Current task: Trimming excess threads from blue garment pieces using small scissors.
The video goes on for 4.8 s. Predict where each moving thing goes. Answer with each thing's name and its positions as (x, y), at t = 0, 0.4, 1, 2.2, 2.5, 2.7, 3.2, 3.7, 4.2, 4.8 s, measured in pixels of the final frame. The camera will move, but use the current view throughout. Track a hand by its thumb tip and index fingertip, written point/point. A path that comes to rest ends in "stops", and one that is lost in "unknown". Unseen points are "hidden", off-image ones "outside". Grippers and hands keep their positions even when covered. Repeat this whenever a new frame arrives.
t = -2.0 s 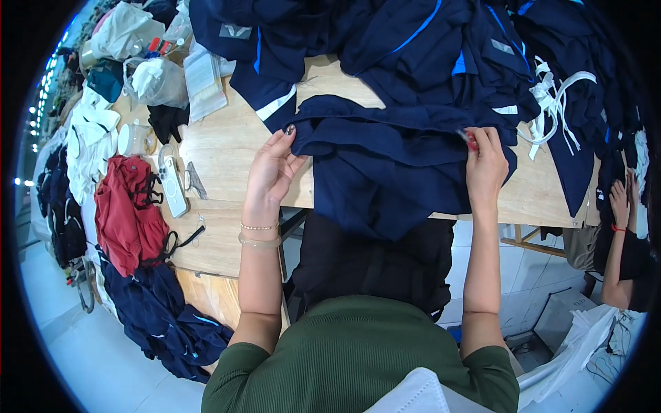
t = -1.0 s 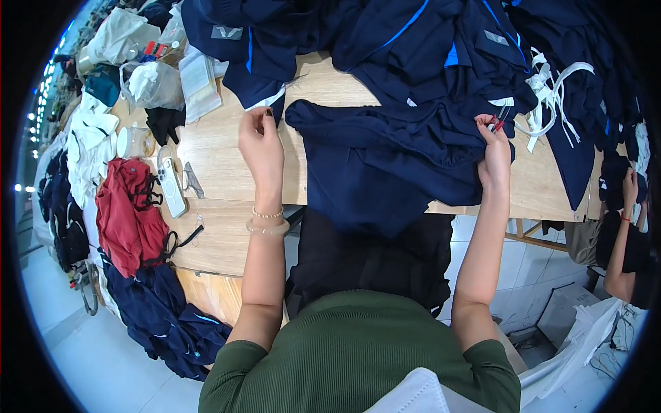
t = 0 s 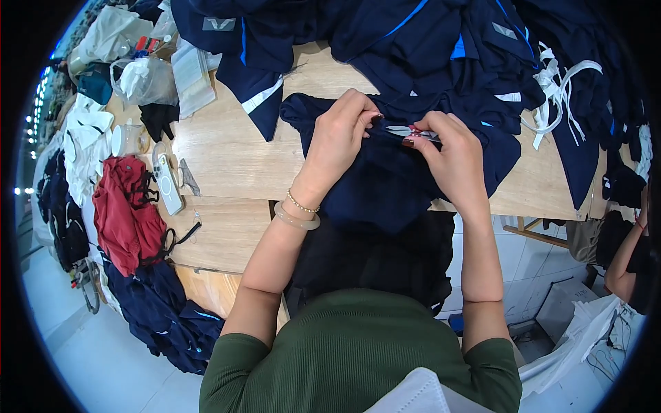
small red-handled thread snips: (411, 132) (404, 131) (398, 131) (446, 136) (425, 139) (425, 139) (425, 139) (482, 93) (459, 97) (427, 116)
left hand: (369, 111)/(371, 114) (371, 112)/(371, 115) (370, 112)/(369, 114) (398, 117)/(394, 116) (397, 117)/(395, 116) (398, 118)/(395, 117) (369, 109)/(370, 107) (368, 88)/(366, 74) (388, 115)/(400, 101) (393, 98)/(391, 96)
right hand: (415, 139)/(426, 133) (408, 137)/(421, 133) (405, 136)/(414, 130) (449, 142)/(459, 135) (430, 144)/(439, 139) (429, 145)/(438, 140) (429, 143)/(437, 136) (480, 98)/(466, 99) (447, 101)/(448, 103) (424, 122)/(441, 120)

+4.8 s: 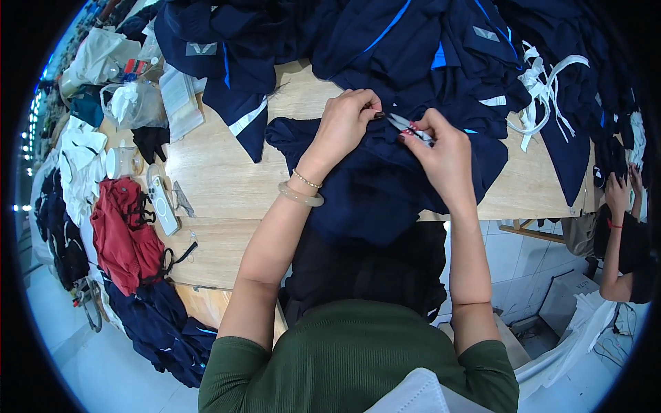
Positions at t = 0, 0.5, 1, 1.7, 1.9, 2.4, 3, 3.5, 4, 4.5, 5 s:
small red-handled thread snips: (410, 128) (401, 128) (451, 123) (483, 130) (465, 143) (448, 145) (450, 146) (460, 151) (443, 144) (430, 141) (437, 139)
left hand: (376, 112)/(374, 110) (375, 111)/(373, 111) (278, 88)/(280, 82) (416, 116)/(409, 112) (411, 120)/(408, 117) (405, 131)/(404, 131) (406, 118)/(411, 128) (412, 116)/(416, 125) (405, 126)/(413, 132) stops
right hand: (407, 135)/(424, 132) (402, 134)/(413, 130) (447, 127)/(457, 130) (484, 139)/(483, 135) (467, 148)/(461, 149) (450, 137)/(442, 150) (451, 140)/(444, 154) (462, 144)/(452, 156) (444, 139)/(438, 152) (431, 134)/(426, 146) (442, 135)/(436, 145)

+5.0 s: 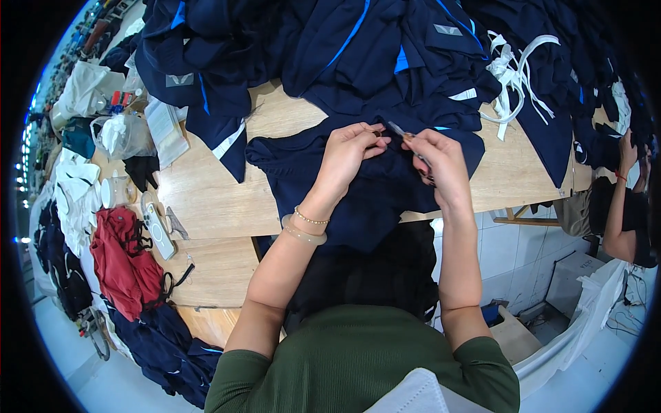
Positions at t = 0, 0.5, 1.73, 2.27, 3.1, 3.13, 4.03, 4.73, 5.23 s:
small red-handled thread snips: (409, 140) (495, 145) (449, 168) (446, 170) (470, 165) (473, 165) (457, 157) (474, 165) (480, 166)
left hand: (374, 133)/(384, 140) (412, 169)/(411, 165) (410, 133)/(411, 139) (408, 130)/(409, 139) (406, 194)/(404, 197) (409, 201)/(405, 202) (408, 156)/(410, 156) (365, 238)/(373, 240) (267, 160)/(275, 158)
right hand: (413, 136)/(408, 146) (502, 140)/(489, 142) (453, 158)/(443, 170) (451, 162)/(439, 174) (474, 157)/(461, 165) (478, 156)/(464, 163) (462, 150)/(451, 153) (482, 159)/(463, 162) (457, 154)/(456, 158)

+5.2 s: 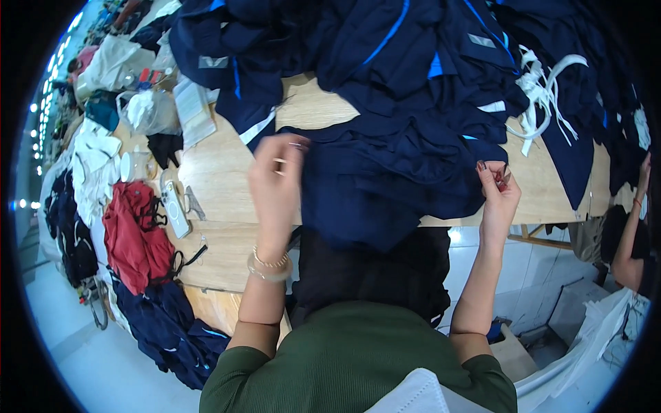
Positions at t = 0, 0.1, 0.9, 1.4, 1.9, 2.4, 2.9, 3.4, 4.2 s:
small red-handled thread snips: (501, 178) (488, 170) (490, 145) (365, 146) (371, 122) (373, 126) (375, 127) (375, 134) (369, 148)
left hand: (293, 150)/(301, 149) (250, 139)/(260, 137) (275, 150)/(281, 125) (316, 159)/(323, 135) (331, 160)/(328, 146) (321, 146)/(320, 135) (318, 142)/(320, 140) (308, 153)/(313, 151) (330, 168)/(329, 164)
right hand: (480, 163)/(478, 168) (471, 155)/(470, 154) (481, 135)/(480, 139) (358, 149)/(347, 138) (352, 139)/(352, 136) (353, 140)/(351, 137) (355, 143)/(353, 138) (355, 147)/(354, 142) (352, 157)/(353, 147)

